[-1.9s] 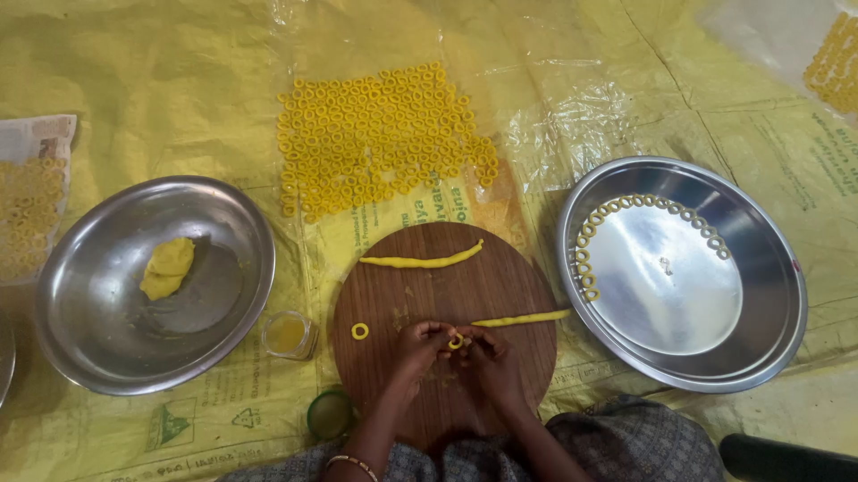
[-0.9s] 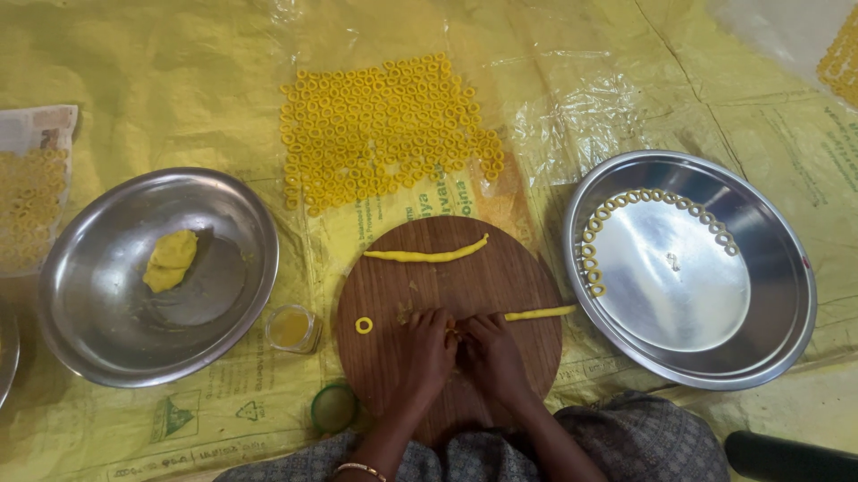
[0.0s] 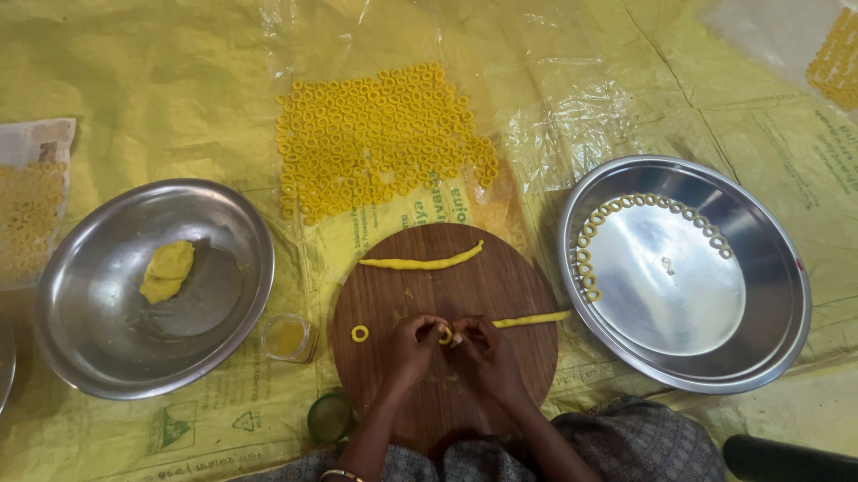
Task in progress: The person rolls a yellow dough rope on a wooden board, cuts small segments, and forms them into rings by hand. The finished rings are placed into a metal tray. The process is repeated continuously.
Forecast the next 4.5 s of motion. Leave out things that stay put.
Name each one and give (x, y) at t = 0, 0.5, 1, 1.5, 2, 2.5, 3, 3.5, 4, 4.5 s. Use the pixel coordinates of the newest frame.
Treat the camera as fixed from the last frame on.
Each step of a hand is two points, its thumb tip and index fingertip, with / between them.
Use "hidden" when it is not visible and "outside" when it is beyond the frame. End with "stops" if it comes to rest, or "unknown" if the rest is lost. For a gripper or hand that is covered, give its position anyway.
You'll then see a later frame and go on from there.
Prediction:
yellow dough rope: (517, 321) (518, 320) (517, 320) (516, 322) (516, 322) (514, 322) (518, 320) (508, 321) (508, 324) (486, 329)
small yellow dough ring: (445, 336) (454, 343) (455, 344) (452, 333) (454, 334) (428, 323) (360, 310) (354, 312) stops
left hand: (442, 325)/(443, 326) (452, 335)/(452, 334) (454, 337)/(450, 327) (445, 326)/(443, 320) (448, 328)/(446, 319) (423, 318)/(426, 302) (357, 306)/(351, 304) (352, 304)/(346, 299) (455, 350)/(454, 336) (423, 350)/(428, 326)
right hand: (458, 339)/(457, 329) (461, 336)/(461, 326) (463, 336)/(460, 321) (469, 329)/(458, 322) (464, 332)/(456, 328) (476, 327)/(471, 316) (483, 323)/(474, 312) (512, 338)/(503, 311) (531, 331)/(523, 311) (520, 333)/(506, 316)

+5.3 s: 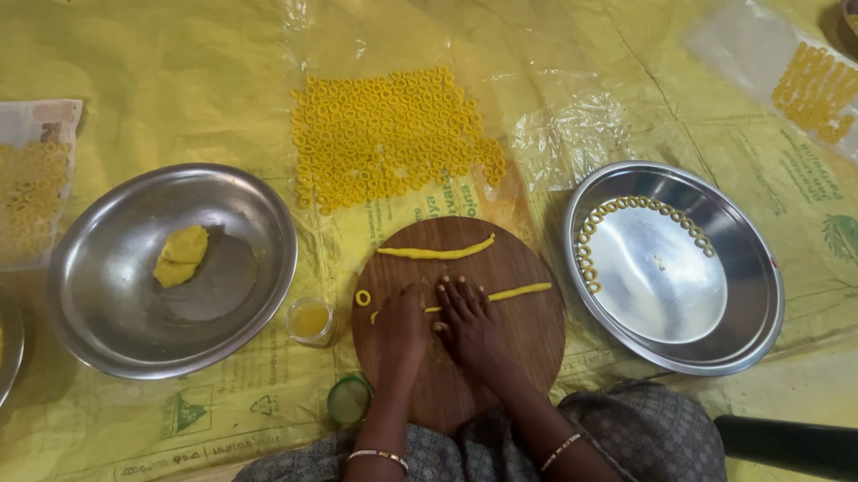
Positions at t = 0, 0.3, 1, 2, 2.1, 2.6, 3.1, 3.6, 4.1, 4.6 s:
yellow dough rope: (491, 297) (495, 311) (498, 313) (499, 309) (501, 319) (504, 321) (505, 312) stops
right hand: (437, 325)/(442, 286) (453, 358)/(453, 318) (436, 368)/(439, 328) (449, 349)/(458, 308) (450, 364)/(461, 321) (453, 365)/(464, 322) (456, 346)/(468, 305) (457, 334)/(469, 298) (457, 347)/(459, 309) (457, 343)/(463, 306)

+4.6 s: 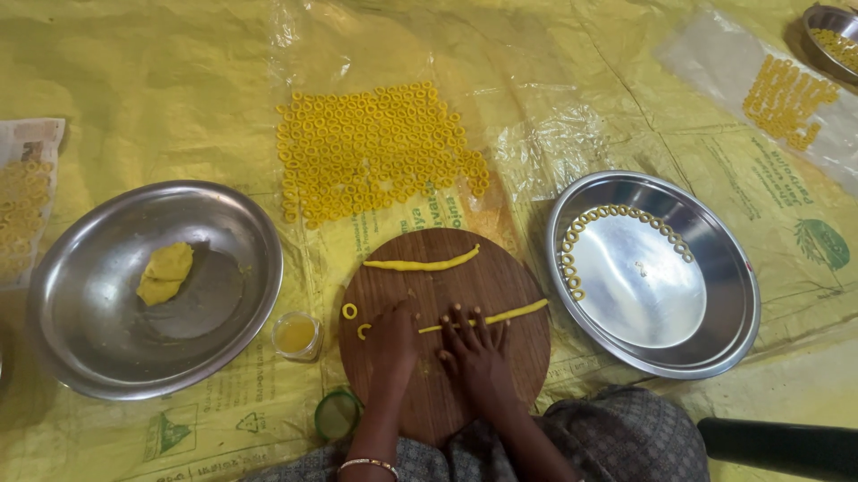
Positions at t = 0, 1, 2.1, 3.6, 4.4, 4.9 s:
left hand: (410, 323)/(407, 309) (412, 319)/(407, 316) (412, 319)/(406, 310) (441, 324)/(442, 333) (439, 327)/(443, 332) (441, 332)/(442, 333)
right hand: (442, 354)/(447, 317) (451, 348)/(463, 311) (457, 342)/(469, 308) (455, 352)/(455, 345) (460, 338)/(460, 329) (457, 343)/(450, 334)

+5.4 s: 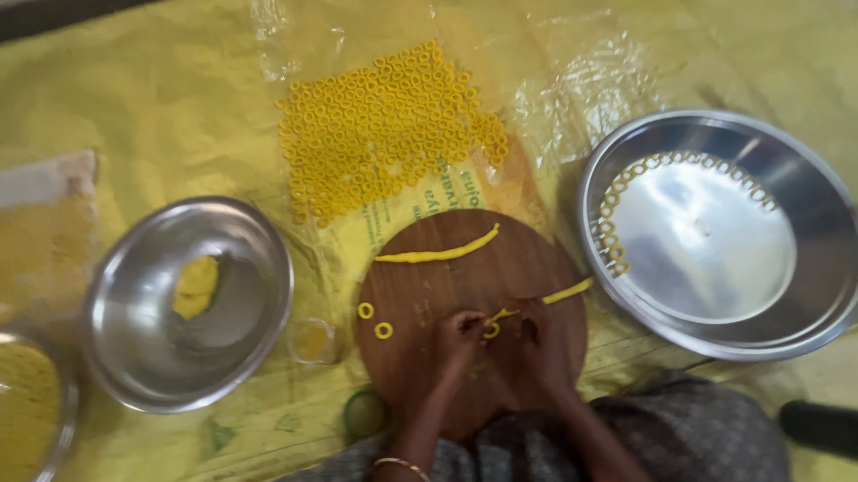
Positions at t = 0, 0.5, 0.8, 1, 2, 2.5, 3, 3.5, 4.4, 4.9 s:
right hand: (524, 327)/(509, 306) (500, 344)/(496, 323) (497, 345)/(494, 325) (496, 345)/(495, 329) (493, 325)/(486, 318) stops

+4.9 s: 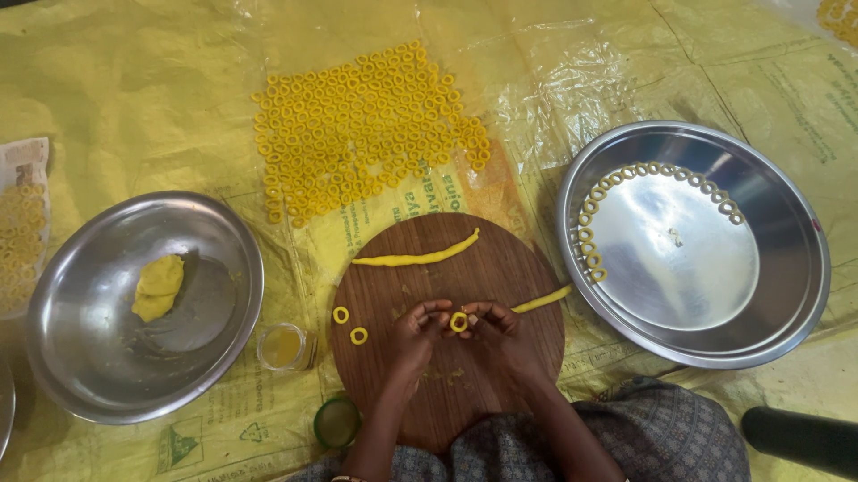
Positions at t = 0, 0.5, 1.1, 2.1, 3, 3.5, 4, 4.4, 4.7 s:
yellow dough rope: (530, 305) (530, 307) (526, 310) (516, 309) (515, 305) (514, 301) (518, 306) (514, 291) (516, 308)
small yellow dough ring: (459, 321) (453, 323) (370, 303) (357, 318) stops
left hand: (447, 314)/(451, 305) (452, 319)/(450, 309) (375, 302)/(372, 292) (421, 312)/(418, 311) (449, 323)/(454, 312) (458, 312)/(453, 307) (451, 304)/(452, 302) (434, 291)/(433, 285) (435, 292)/(433, 282)
right hand: (472, 319)/(464, 312) (473, 319)/(467, 312) (482, 317)/(473, 311) (512, 322)/(505, 303) (486, 334)/(485, 305) (481, 336)/(478, 303) (472, 351)/(476, 309) (461, 320)/(466, 278) (467, 353)/(474, 310)

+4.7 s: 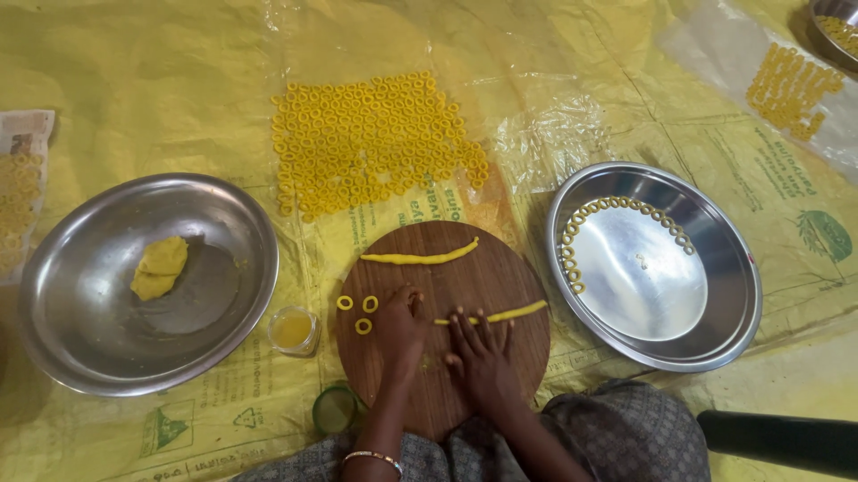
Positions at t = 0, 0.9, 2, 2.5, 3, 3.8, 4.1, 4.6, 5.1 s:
left hand: (419, 301)/(418, 291) (420, 302)/(417, 295) (421, 302)/(419, 297) (422, 301)/(419, 298) (421, 302)/(419, 299) (420, 302)/(417, 300) (417, 303)/(416, 299) (442, 326)/(444, 313) (435, 333)/(437, 323)
right hand: (447, 358)/(455, 318) (451, 363)/(461, 323) (454, 344)/(469, 305) (461, 338)/(473, 301) (462, 337)/(476, 299) (467, 359)/(480, 320) (465, 345)/(478, 306) (493, 333)/(486, 303) (499, 320)/(498, 306)

